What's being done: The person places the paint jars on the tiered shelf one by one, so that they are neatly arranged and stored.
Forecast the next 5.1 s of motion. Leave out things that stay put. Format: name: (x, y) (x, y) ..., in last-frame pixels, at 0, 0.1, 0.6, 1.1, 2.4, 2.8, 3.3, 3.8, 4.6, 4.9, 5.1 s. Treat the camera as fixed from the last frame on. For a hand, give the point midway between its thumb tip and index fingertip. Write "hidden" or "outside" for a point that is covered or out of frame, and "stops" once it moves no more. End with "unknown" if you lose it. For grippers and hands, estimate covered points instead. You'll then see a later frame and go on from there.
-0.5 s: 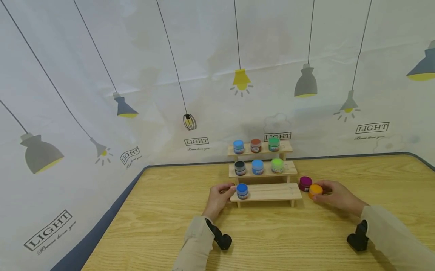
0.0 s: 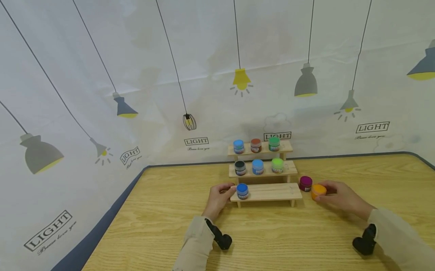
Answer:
orange paint jar: (318, 192) (320, 192) (318, 190) (302, 191) (263, 189) stops
right hand: (310, 189) (311, 188) (311, 186) (295, 188) (259, 187) (258, 187) (259, 188) (259, 188) (270, 182) (284, 176) (293, 170)

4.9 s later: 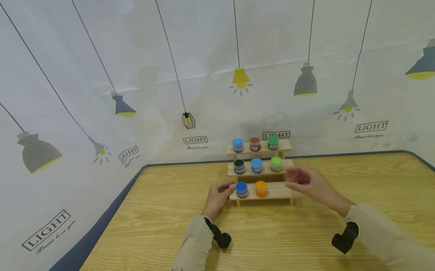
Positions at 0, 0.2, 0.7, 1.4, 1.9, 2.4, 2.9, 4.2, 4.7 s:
purple paint jar: (304, 181) (304, 181) (304, 181) (304, 181) (303, 181) (304, 182) (310, 183) (307, 182) (292, 183)
right hand: (283, 175) (292, 170) (303, 165) (300, 173) (297, 177) (298, 179) (303, 179) (300, 178) (286, 179)

